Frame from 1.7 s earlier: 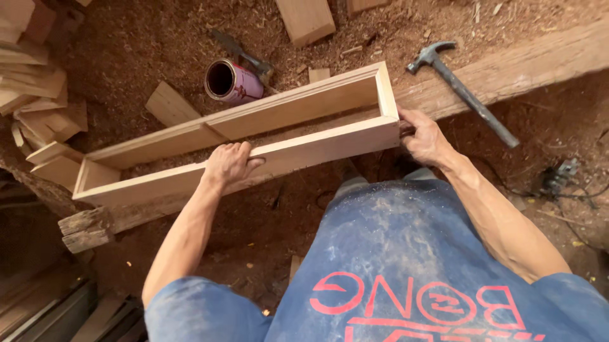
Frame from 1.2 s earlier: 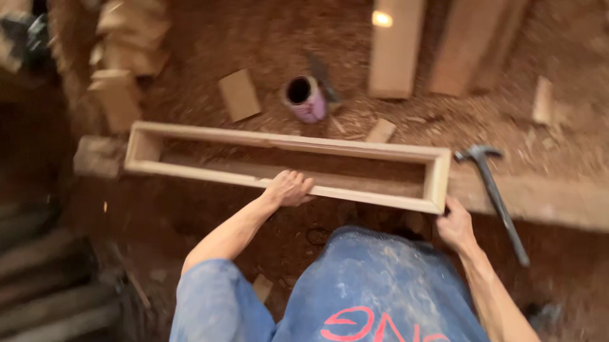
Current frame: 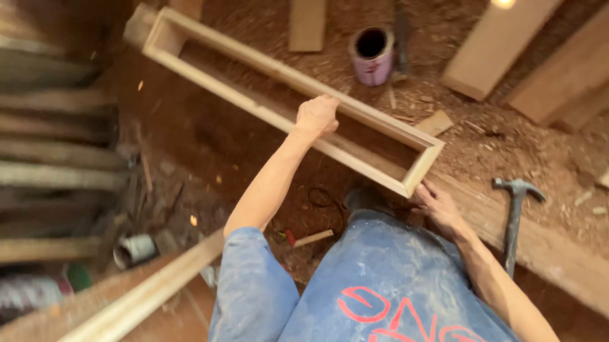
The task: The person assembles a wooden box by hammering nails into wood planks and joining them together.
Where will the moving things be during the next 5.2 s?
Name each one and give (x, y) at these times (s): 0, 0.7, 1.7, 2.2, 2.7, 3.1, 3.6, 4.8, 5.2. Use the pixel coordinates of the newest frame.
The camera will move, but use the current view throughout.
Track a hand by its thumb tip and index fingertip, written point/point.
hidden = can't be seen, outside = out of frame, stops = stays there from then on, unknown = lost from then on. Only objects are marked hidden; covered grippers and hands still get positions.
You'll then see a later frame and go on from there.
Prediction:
long wooden box frame: (290, 103) (283, 120) (283, 120) (283, 120) (283, 120) (283, 120) (283, 120) (283, 120) (290, 121)
claw hammer: (514, 220) (514, 220) (514, 220) (524, 244) (510, 257) (519, 261) (505, 254) (438, 272) (427, 292)
left hand: (331, 118)/(335, 110) (401, 54)/(398, 50) (360, 61)/(358, 62) (356, 59)/(353, 64) (371, 67)/(370, 70) (376, 77)/(373, 80) (406, 77)/(405, 65) (446, 187)/(447, 183) (459, 232)/(454, 225)
right hand: (421, 189)/(415, 184) (496, 237)/(497, 232) (516, 237)/(520, 232) (532, 257)/(546, 255) (509, 255)/(525, 255) (514, 257)/(534, 258) (504, 247)/(509, 253) (464, 261)/(472, 250) (451, 292)/(459, 279)

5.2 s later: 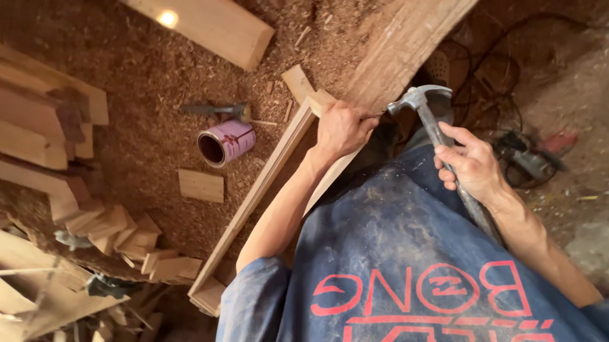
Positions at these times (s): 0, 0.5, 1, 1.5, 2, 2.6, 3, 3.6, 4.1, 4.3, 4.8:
claw hammer: (447, 157) (448, 146) (462, 123) (453, 147) (459, 133) (457, 85) (430, 42) (445, 49) (434, 48) (434, 54) (462, 123)
small metal nail: (379, 114) (378, 115) (379, 116) (381, 117) (382, 118) hidden hidden (385, 96) hidden hidden hidden
left hand: (377, 122)/(373, 120) (374, 119)/(369, 120) (374, 124)/(368, 123) (373, 126)/(366, 120) (364, 153)/(346, 126) (364, 141)/(353, 142) (360, 137)/(351, 136) (355, 137)/(348, 135) (352, 139)/(349, 137) (356, 144)/(347, 112) (365, 143)/(360, 113)
right hand: (440, 150)/(439, 125) (441, 145)/(439, 115) (450, 137)/(453, 106) (444, 151)/(445, 122) (448, 141)/(453, 112) (444, 96)/(444, 67) (429, 57)/(425, 44) (378, 90)/(375, 103) (409, 65)/(412, 60) (436, 64)/(441, 40) (458, 120)/(453, 91)

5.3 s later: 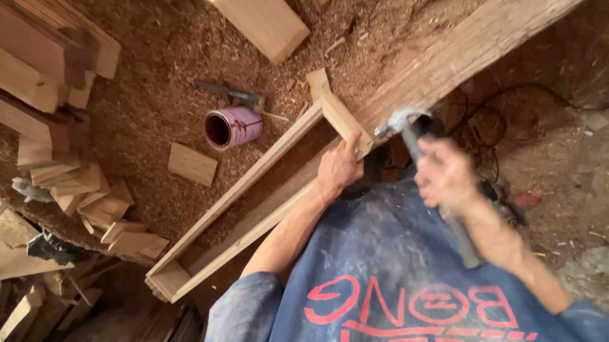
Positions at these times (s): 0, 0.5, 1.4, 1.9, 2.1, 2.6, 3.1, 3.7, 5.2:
long wooden box frame: (259, 195) (257, 198) (259, 200) (261, 198) (261, 196) (262, 194) (259, 195) (243, 199) (232, 219)
claw hammer: (430, 181) (452, 166) (529, 147) (425, 190) (522, 129) (473, 145) (440, 171) (450, 150) (409, 119)
left hand: (360, 157)/(358, 131) (362, 163)/(360, 132) (364, 164)/(359, 122) (366, 162)/(357, 116) (363, 163)/(355, 116) (365, 158)/(357, 113) (368, 156)/(360, 109) (305, 196)/(281, 196) (301, 123)/(298, 133)
right hand: (439, 151)/(441, 130) (448, 154)/(448, 136) (511, 125)/(508, 129) (432, 165)/(431, 148) (511, 127)/(514, 118) (472, 135)/(472, 120) (425, 155)/(423, 136) (429, 135)/(420, 120) (394, 127)/(380, 105)

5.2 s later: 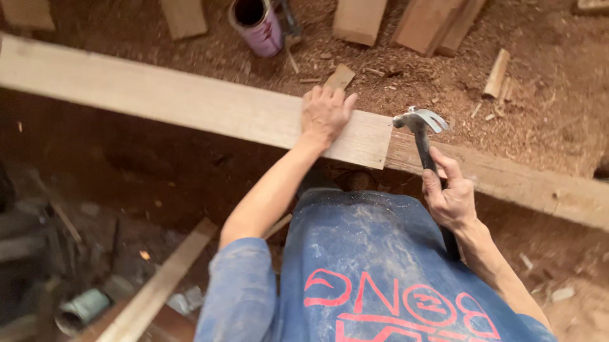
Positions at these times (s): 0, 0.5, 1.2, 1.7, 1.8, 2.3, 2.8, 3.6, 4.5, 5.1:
long wooden box frame: (200, 103) (221, 109) (202, 100) (206, 103) (206, 103) (209, 104) (213, 101) (247, 110) (230, 131) (217, 141)
claw hammer: (431, 176) (444, 133) (407, 147) (491, 108) (438, 130) (480, 105) (462, 119) (466, 132) (461, 153) (458, 167)
left hand: (356, 96)/(338, 99) (344, 93)/(329, 96) (340, 90)/(325, 90) (338, 91)/(325, 95) (339, 90)/(325, 94) (338, 89)/(327, 95) (341, 88)/(329, 93) (215, 87)/(178, 94) (153, 159)/(186, 136) (169, 143)/(199, 138)
right hand: (425, 173)/(433, 149) (449, 149)/(452, 138) (413, 158)/(406, 134) (466, 137)/(471, 115) (434, 154)/(431, 130) (457, 136)/(461, 116) (449, 140)/(456, 117) (463, 148)/(468, 143) (392, 145)/(394, 138) (428, 170)/(401, 163)

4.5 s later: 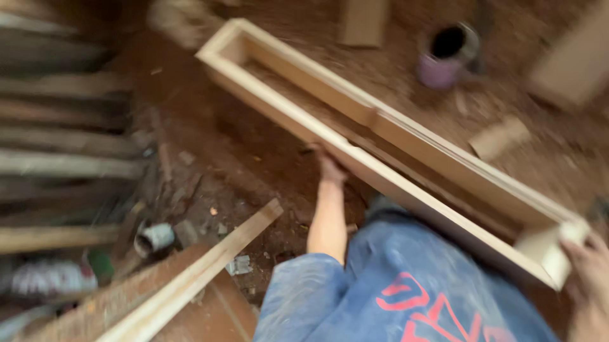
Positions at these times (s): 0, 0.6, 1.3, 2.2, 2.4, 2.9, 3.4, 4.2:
long wooden box frame: (385, 152) (388, 163) (396, 168) (401, 153) (391, 144) (379, 149) (364, 144) (343, 127)
left hand: (308, 148)/(336, 136) (319, 137)/(345, 143) (317, 148)/(345, 155) (312, 118)/(335, 108) (323, 101)/(335, 101) (322, 112)/(326, 127) (330, 118)/(337, 129) (336, 122)/(342, 132)
right hand: (560, 242)/(563, 235) (607, 294)/(564, 265) (584, 260)/(581, 251) (606, 260)/(565, 244) (578, 244)/(536, 243) (559, 231)/(529, 238) (484, 108)/(492, 98) (446, 94)/(454, 92)

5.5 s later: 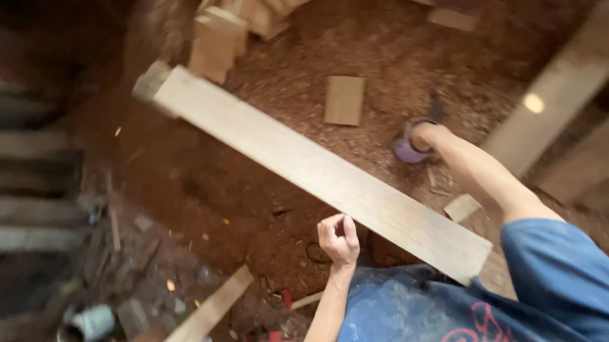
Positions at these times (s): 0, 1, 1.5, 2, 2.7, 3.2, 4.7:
long wooden box frame: (322, 177) (322, 177) (322, 177) (341, 175) (341, 192) (345, 199) (342, 193)
claw hammer: (585, 341) (585, 341) (585, 341) (585, 341) (556, 309) (527, 316) outside
left hand: (347, 216)/(342, 217) (370, 192)/(365, 189) (419, 217)/(411, 207) (462, 267)/(458, 262) (444, 248)/(441, 241) (450, 253)/(447, 246) (428, 213)/(421, 201)
right hand: (418, 141)/(420, 137) (423, 150)/(426, 152) (451, 204)/(450, 203) (514, 297)/(523, 286) (553, 305)/(550, 310) (522, 307)/(524, 282) (578, 320)/(575, 319)

